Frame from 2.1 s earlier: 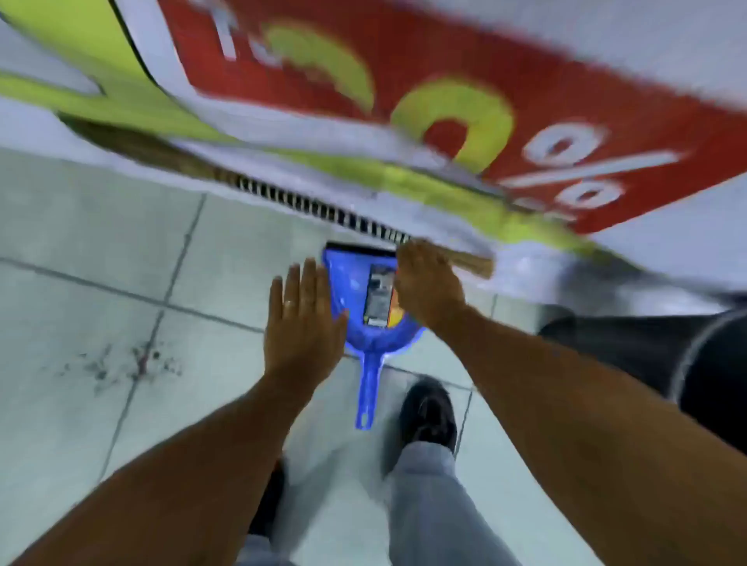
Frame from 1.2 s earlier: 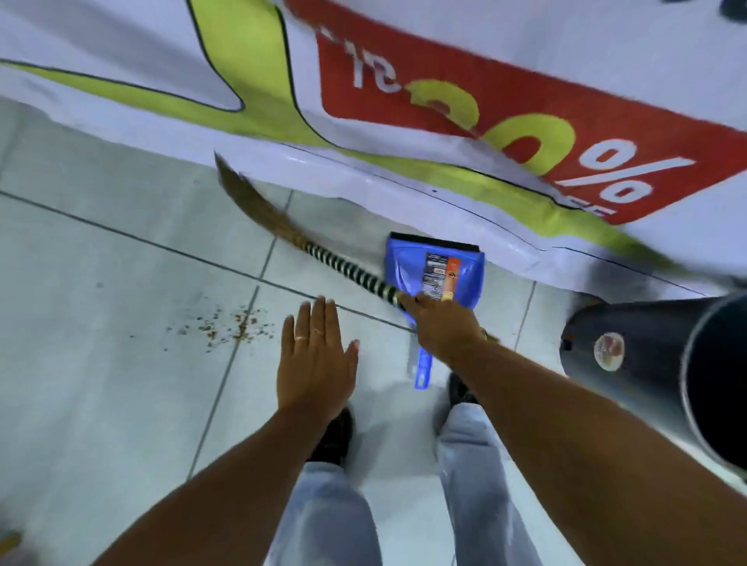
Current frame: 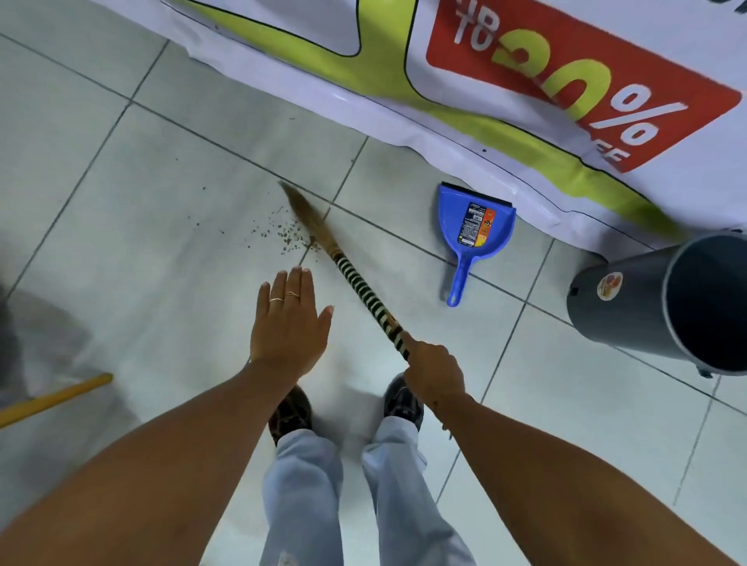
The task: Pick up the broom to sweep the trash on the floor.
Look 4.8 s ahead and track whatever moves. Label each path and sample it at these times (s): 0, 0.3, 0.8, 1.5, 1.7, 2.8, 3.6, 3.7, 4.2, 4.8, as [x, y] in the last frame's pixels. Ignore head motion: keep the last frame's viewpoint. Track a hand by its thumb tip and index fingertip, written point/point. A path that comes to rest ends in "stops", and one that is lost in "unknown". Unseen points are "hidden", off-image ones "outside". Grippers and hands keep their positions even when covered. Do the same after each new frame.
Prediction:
straw broom with striped handle: [368, 296] [392, 364] [264, 345] [328, 127] [340, 118] [281, 87] [367, 121] [355, 157] [326, 260] [254, 367]
pile of brown trash crumbs: [293, 235] [293, 235] [286, 233] [282, 232] [282, 232] [282, 232] [282, 232] [282, 232] [282, 232] [274, 234]
left hand: [325, 306]/[299, 268] [290, 310]/[265, 269] [224, 314]/[199, 275] [242, 210]/[214, 186] [282, 177]/[250, 170] [288, 181]/[254, 177] [275, 226]/[241, 219] [266, 233]/[233, 223] [215, 300]/[185, 274] [195, 346]/[167, 317]
right hand: [416, 369]/[407, 339] [403, 417]/[406, 410] [293, 388]/[305, 375] [374, 174]/[382, 174] [395, 180]/[394, 177] [332, 81]/[320, 88] [445, 159]/[421, 156] [441, 187]/[416, 184] [403, 355]/[396, 325] [286, 419]/[291, 395]

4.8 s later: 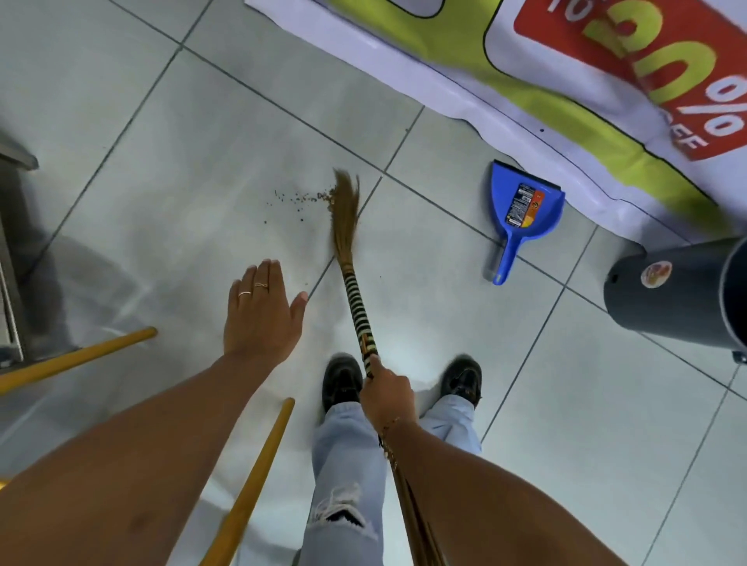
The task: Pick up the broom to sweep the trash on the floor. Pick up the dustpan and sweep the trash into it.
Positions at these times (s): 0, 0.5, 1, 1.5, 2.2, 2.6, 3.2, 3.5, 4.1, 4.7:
straw broom with striped handle: [361, 321] [409, 362] [329, 332] [540, 168] [528, 194] [506, 191] [396, 221] [380, 226] [398, 293] [385, 305]
blue plastic dustpan: [523, 209] [523, 209] [523, 209] [523, 209] [523, 202] [486, 214] [297, 265] [269, 267] [259, 268] [245, 294]
pile of brown trash crumbs: [324, 200] [299, 197] [299, 197] [299, 197] [299, 197] [299, 197] [299, 197] [299, 197] [273, 251] [258, 286]
left hand: [298, 298]/[267, 267] [293, 293]/[260, 262] [276, 296]/[243, 263] [469, 226]/[447, 198] [518, 241]/[502, 234] [473, 262]/[457, 254] [285, 321]/[266, 314] [256, 318]/[239, 311] [236, 316]/[217, 298] [216, 344]/[200, 330]
right hand: [372, 376]/[371, 355] [416, 453]/[414, 427] [330, 411]/[334, 397] [558, 227]/[555, 241] [545, 229]/[543, 227] [519, 226]/[517, 217] [392, 232]/[403, 229] [380, 241]/[385, 221] [420, 312]/[410, 288] [410, 321]/[393, 299]

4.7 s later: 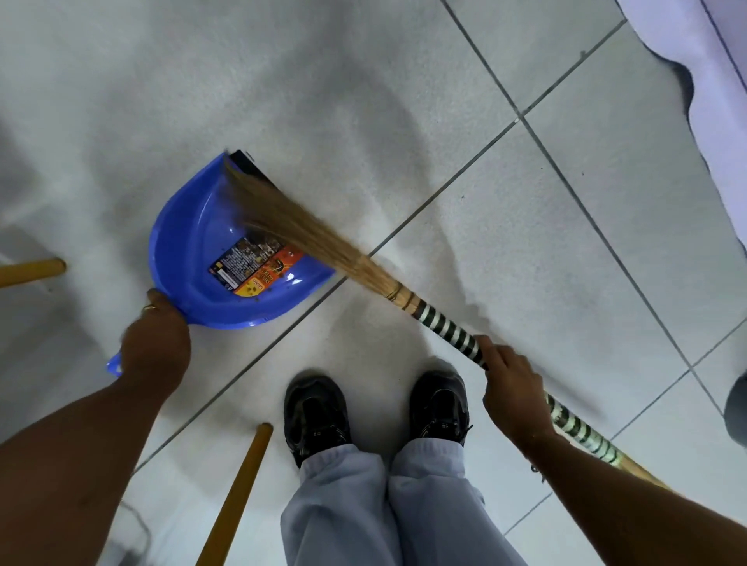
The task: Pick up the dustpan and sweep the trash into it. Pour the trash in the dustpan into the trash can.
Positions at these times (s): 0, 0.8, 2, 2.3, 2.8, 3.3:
straw broom with striped handle: [461, 340] [537, 330] outside outside outside outside
blue plastic dustpan: [237, 253] [294, 241] outside outside outside outside
pile of brown trash crumbs: [261, 242] [296, 206] hidden hidden hidden hidden
left hand: [164, 330]/[139, 296] [237, 361]/[208, 334] outside outside outside [738, 224]/[719, 197]
right hand: [500, 382]/[479, 335] [544, 385]/[562, 335] outside outside outside outside

